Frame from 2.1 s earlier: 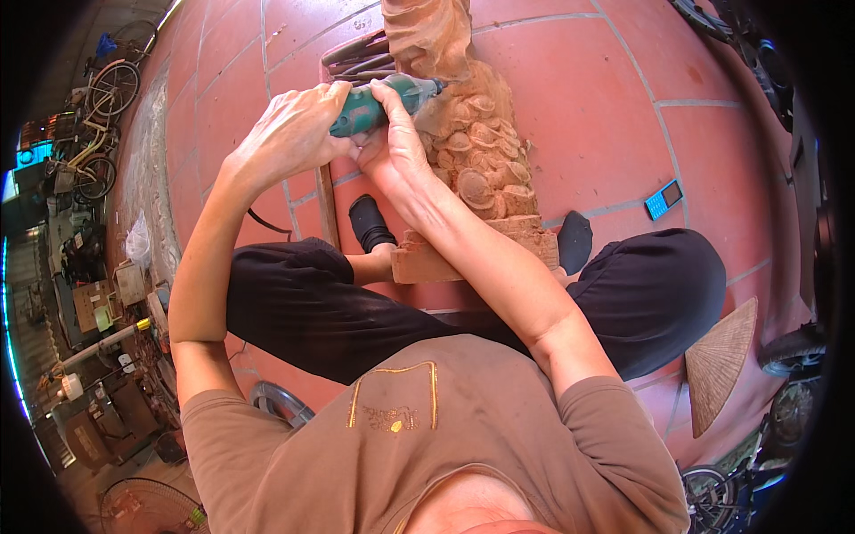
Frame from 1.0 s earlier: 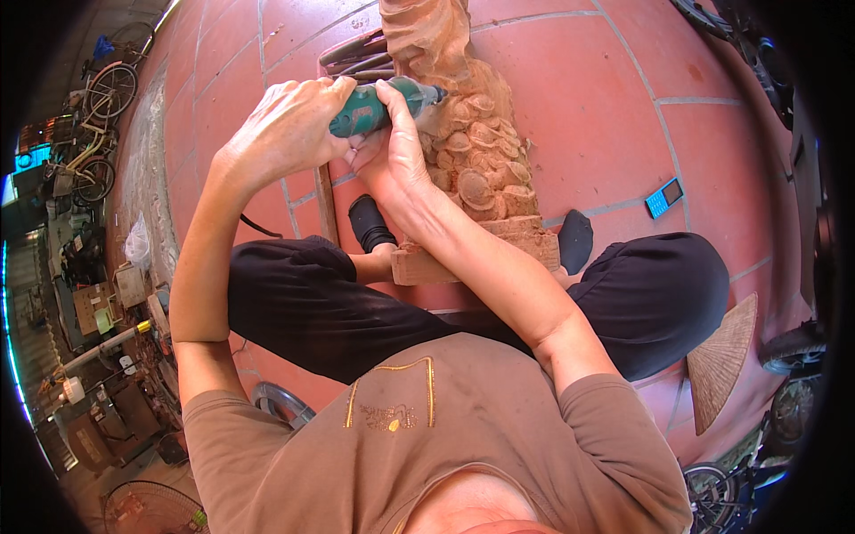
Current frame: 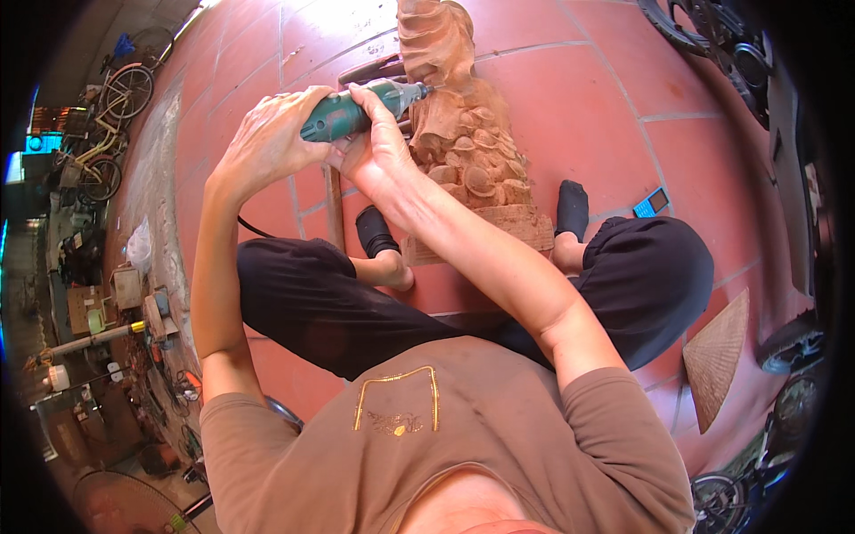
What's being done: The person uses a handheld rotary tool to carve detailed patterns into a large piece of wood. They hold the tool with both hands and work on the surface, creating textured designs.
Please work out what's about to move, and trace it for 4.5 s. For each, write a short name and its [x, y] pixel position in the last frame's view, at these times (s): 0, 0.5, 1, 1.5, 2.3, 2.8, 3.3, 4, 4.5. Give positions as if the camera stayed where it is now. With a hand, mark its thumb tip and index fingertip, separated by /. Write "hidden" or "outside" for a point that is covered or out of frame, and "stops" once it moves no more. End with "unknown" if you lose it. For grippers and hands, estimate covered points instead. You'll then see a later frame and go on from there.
green handheld rotary tool: [359, 111] [372, 112] [380, 107] [382, 107] [381, 113] [371, 117] [380, 109] stops
left hand: [325, 146]/[327, 96] [339, 141]/[344, 91] [347, 137]/[357, 87] [348, 134]/[361, 86] [349, 138]/[360, 95] [329, 143]/[350, 98] [336, 134]/[359, 89] [347, 134]/[365, 93] [345, 129]/[359, 91]
right hand: [356, 84]/[345, 94] [369, 87]/[358, 97] [375, 87]/[367, 96] [378, 85]/[368, 95] [381, 94]/[371, 102] [373, 96]/[358, 104] [381, 89]/[369, 96] [391, 91]/[373, 97] [381, 88]/[368, 99]

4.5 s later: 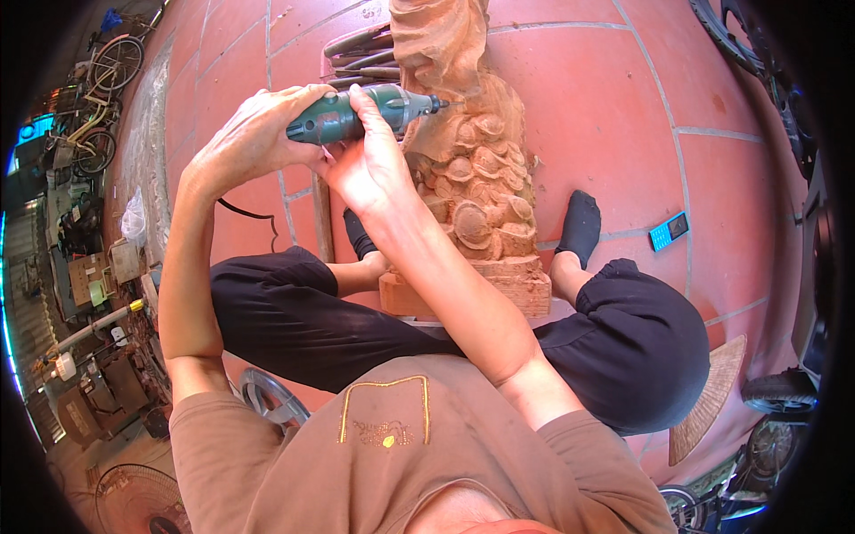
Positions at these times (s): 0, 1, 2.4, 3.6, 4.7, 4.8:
green handheld rotary tool: [358, 115] [348, 116] [346, 111] [338, 127] [391, 92] [392, 92]
left hand: [310, 148]/[328, 93] [299, 154]/[322, 101] [302, 152]/[323, 101] [291, 170]/[313, 109] [325, 115]/[372, 52] [327, 112]/[375, 51]
right hand: [357, 88]/[343, 97] [337, 99]/[323, 103] [335, 100]/[318, 104] [334, 110]/[315, 117] [395, 69]/[373, 69] [398, 68]/[375, 67]

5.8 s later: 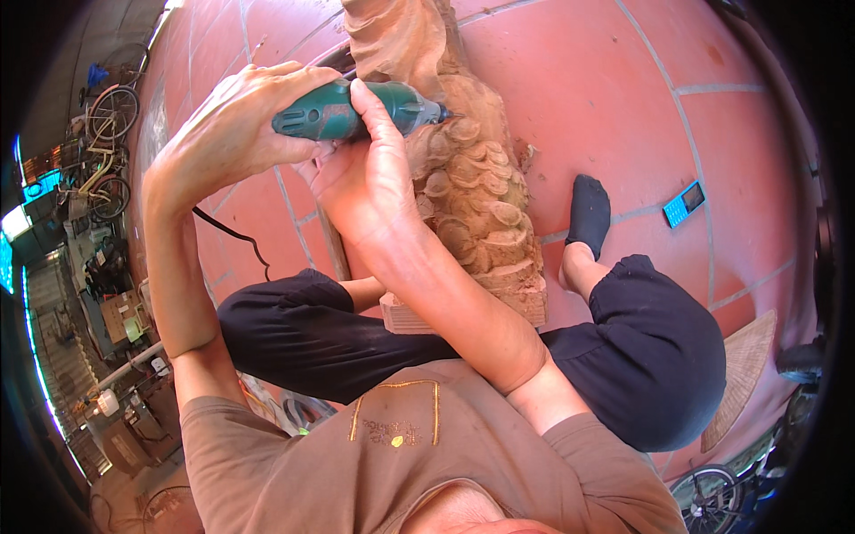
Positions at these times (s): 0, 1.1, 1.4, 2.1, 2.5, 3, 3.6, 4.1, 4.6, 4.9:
green handheld rotary tool: [357, 111] [349, 117] [343, 120] [341, 125] [330, 135] [336, 128] [344, 128] [333, 140] [317, 159] [311, 169]
left hand: [298, 144]/[336, 77] [283, 154]/[323, 85] [282, 159]/[316, 89] [275, 165]/[313, 99] [269, 175]/[305, 104] [275, 163]/[310, 97] [281, 162]/[314, 96] [275, 171]/[308, 107] [257, 196]/[290, 123] [252, 211]/[284, 133]
right hand: [357, 84]/[340, 89] [352, 91]/[325, 95] [348, 95]/[321, 99] [350, 98]/[318, 104] [340, 107]/[308, 106] [346, 100]/[308, 98] [357, 99]/[320, 95] [345, 112]/[307, 105] [326, 129]/[295, 125] [319, 144]/[291, 139]

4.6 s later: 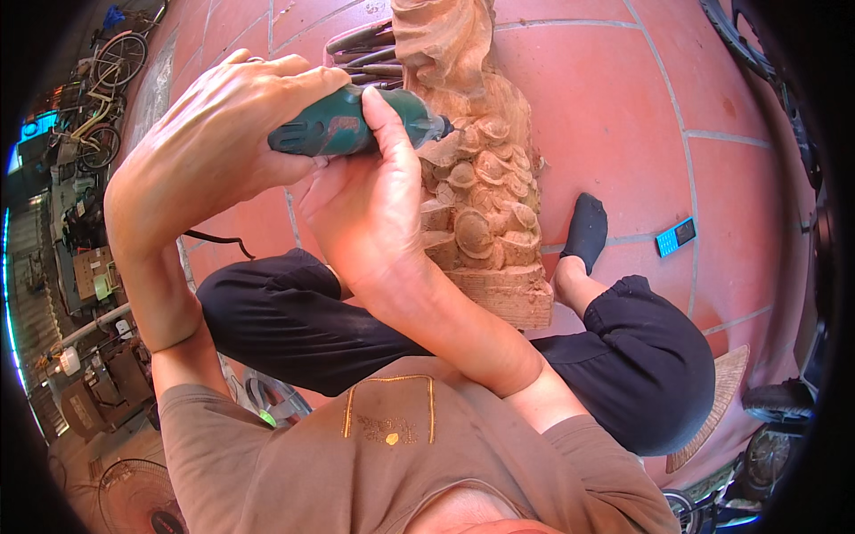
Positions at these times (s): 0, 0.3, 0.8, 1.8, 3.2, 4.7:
green handheld rotary tool: [358, 123] [349, 131] [343, 128] [390, 104] [350, 140] [335, 122]
left hand: [282, 149]/[339, 79] [273, 164]/[330, 88] [275, 165]/[324, 83] [329, 125]/[372, 59] [278, 180]/[326, 99] [264, 164]/[306, 83]
right hand: [375, 94]/[340, 83] [363, 107]/[332, 97] [360, 101]/[331, 93] [405, 77]/[372, 68] [361, 116]/[337, 106] [338, 96]/[315, 94]

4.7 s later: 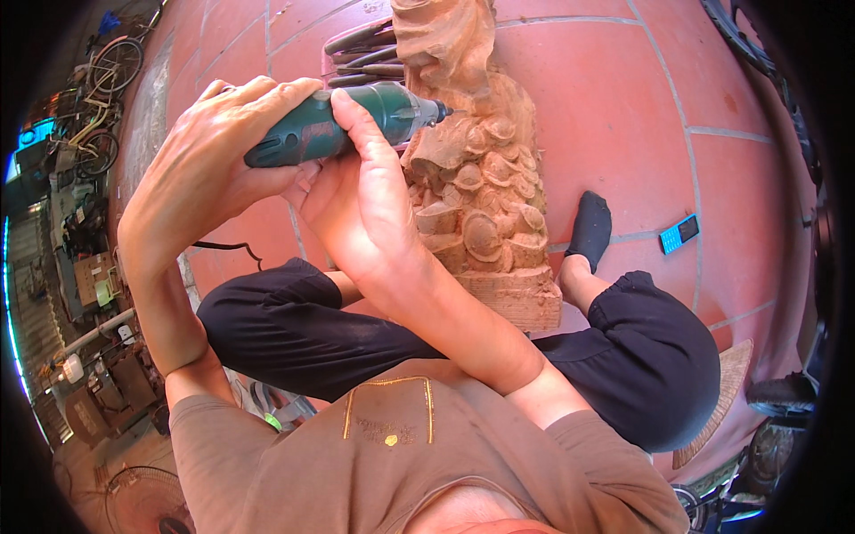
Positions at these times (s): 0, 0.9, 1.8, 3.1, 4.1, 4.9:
green handheld rotary tool: [342, 124] [374, 109] [366, 108] [340, 143] [384, 130] [381, 139]
left hand: [269, 168]/[311, 84] [308, 137]/[355, 66] [301, 134]/[349, 65] [283, 190]/[307, 100] [329, 162]/[360, 85] [322, 172]/[357, 94]
right hand: [345, 97]/[321, 95] [379, 80]/[353, 72] [373, 80]/[345, 74] [340, 118]/[320, 118] [394, 102]/[370, 92] [393, 113]/[370, 103]

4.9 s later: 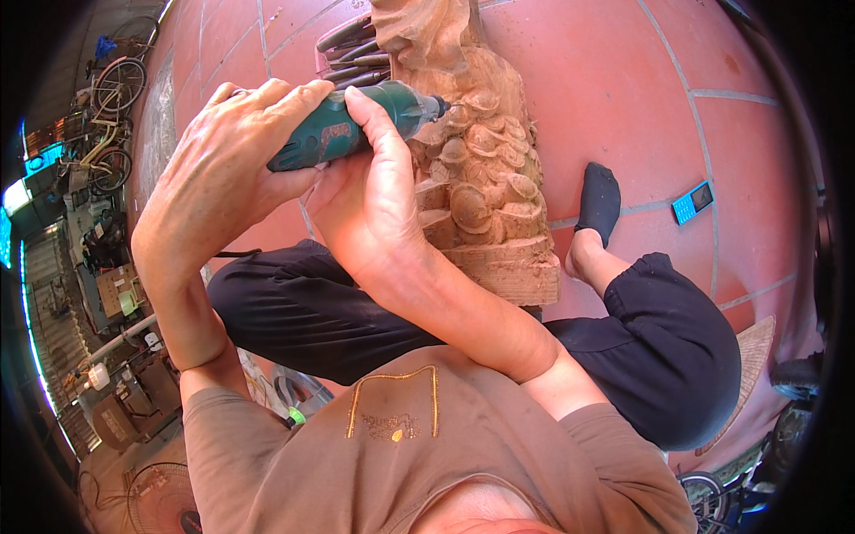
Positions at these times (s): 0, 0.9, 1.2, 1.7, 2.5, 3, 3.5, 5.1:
green handheld rotary tool: [351, 123] [353, 122] [357, 130] [354, 137] [350, 135] [337, 141] [335, 137] [327, 139]
left hand: [300, 160]/[322, 84] [296, 161]/[321, 82] [299, 165]/[327, 89] [307, 172]/[328, 96] [289, 174]/[321, 96] [273, 183]/[302, 98] stops
right hand: [360, 96]/[339, 91] [360, 94]/[342, 89] [365, 102]/[347, 96] [365, 108]/[349, 99] [359, 109]/[341, 103] [342, 112]/[332, 109] [337, 113]/[327, 110] [328, 110]/[314, 113]

